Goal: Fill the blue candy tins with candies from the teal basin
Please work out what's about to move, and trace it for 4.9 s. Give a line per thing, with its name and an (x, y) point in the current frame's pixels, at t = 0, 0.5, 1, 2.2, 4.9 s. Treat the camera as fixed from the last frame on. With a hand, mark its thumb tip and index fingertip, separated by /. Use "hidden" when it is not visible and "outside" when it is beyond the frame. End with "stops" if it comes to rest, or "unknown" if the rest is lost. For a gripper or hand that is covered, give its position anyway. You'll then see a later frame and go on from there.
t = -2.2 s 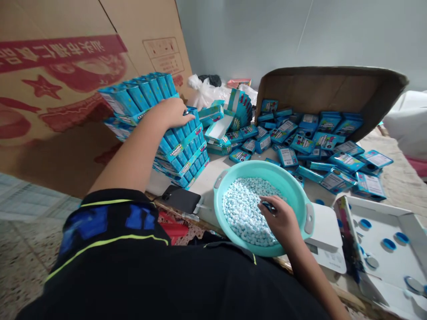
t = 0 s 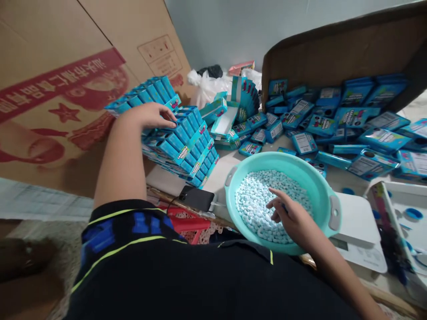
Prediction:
left hand: (189, 122)/(183, 110) (184, 125)/(175, 125) (185, 120)/(179, 108) (166, 142)/(167, 142) unknown
right hand: (275, 201)/(266, 191) (273, 206)/(264, 195) (274, 202)/(264, 191) (275, 199)/(278, 180) (421, 265)/(405, 242)

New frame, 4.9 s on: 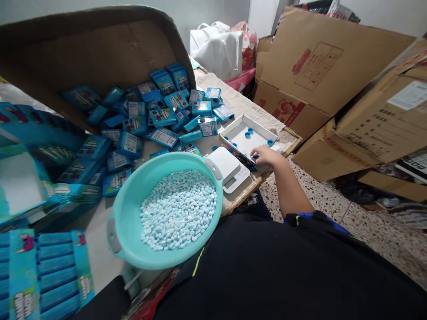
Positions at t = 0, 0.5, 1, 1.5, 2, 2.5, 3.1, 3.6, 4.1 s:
small blue cap: (255, 157) (254, 156) (218, 174) (91, 249) hidden outside hidden hidden hidden
small blue cap: hidden hidden hidden hidden (192, 209) (192, 210) (194, 214) (196, 220) (199, 219)
right hand: (259, 163)/(251, 159) (254, 161)/(250, 158) (218, 183)/(219, 174) (192, 215)/(192, 214) (188, 215)/(191, 214) (188, 214)/(191, 213) (190, 217)/(193, 215) (191, 224)/(193, 221) (193, 223)/(196, 217)

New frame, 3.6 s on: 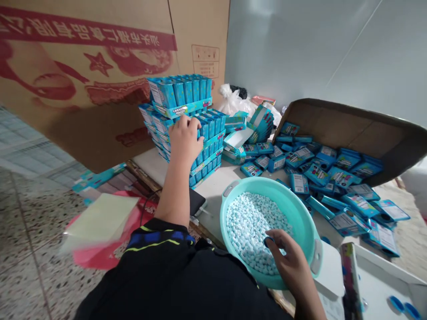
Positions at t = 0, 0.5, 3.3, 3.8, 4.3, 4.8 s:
display tray of blue candy tins: (180, 94) (180, 94) (170, 84) (160, 83) (155, 86) (155, 86)
display tray of blue candy tins: (210, 127) (210, 127) (210, 127) (210, 127) (210, 127) (199, 131)
left hand: (203, 138)/(200, 128) (201, 138)/(199, 131) (174, 104)/(150, 80) (159, 109)/(127, 80) (127, 98)/(117, 93) (200, 151)/(171, 136)
right hand: (266, 237)/(264, 237) (266, 239)/(265, 237) (270, 234)/(269, 232) (267, 230)/(264, 227) (262, 240)/(254, 233) (274, 242)/(271, 235)

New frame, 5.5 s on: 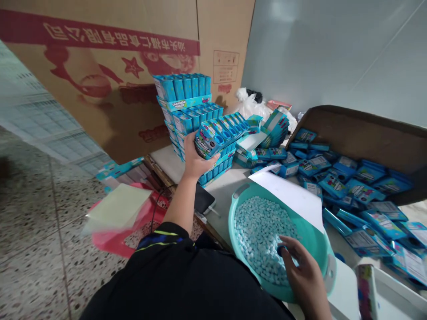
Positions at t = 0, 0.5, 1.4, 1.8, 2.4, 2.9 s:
display tray of blue candy tins: (222, 134) (198, 80) (199, 95) (199, 95) (196, 93) (199, 93)
left hand: (220, 155)/(200, 132) (197, 110)/(168, 74) (183, 139)/(171, 127) (190, 158)/(187, 155) (186, 105)/(153, 87) (212, 159)/(210, 149)

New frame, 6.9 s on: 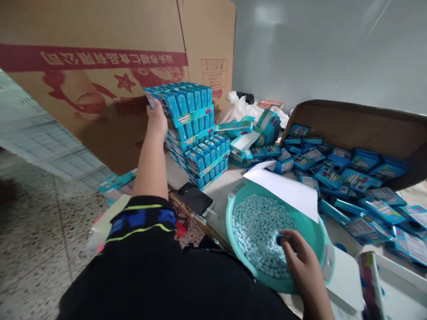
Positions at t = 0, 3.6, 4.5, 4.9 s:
empty teal display tray: (234, 128) (265, 129) (202, 142) hidden
left hand: (149, 97)/(142, 100) (255, 120)/(255, 123) (186, 153)/(179, 161) unknown

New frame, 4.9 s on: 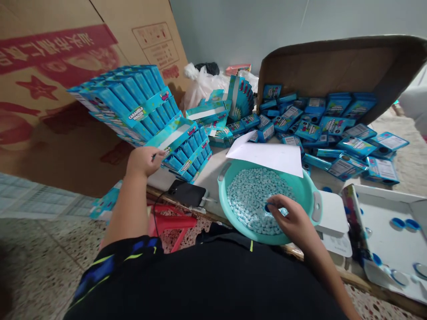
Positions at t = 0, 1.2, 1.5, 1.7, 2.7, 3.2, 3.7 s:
small blue cap: (268, 207) (263, 200) stops
right hand: (269, 205)/(267, 206) (270, 203)/(270, 208) (267, 205)/(267, 207) (266, 207)/(265, 208) (268, 210)/(266, 208) (265, 214)/(264, 212) (263, 216)/(262, 213)

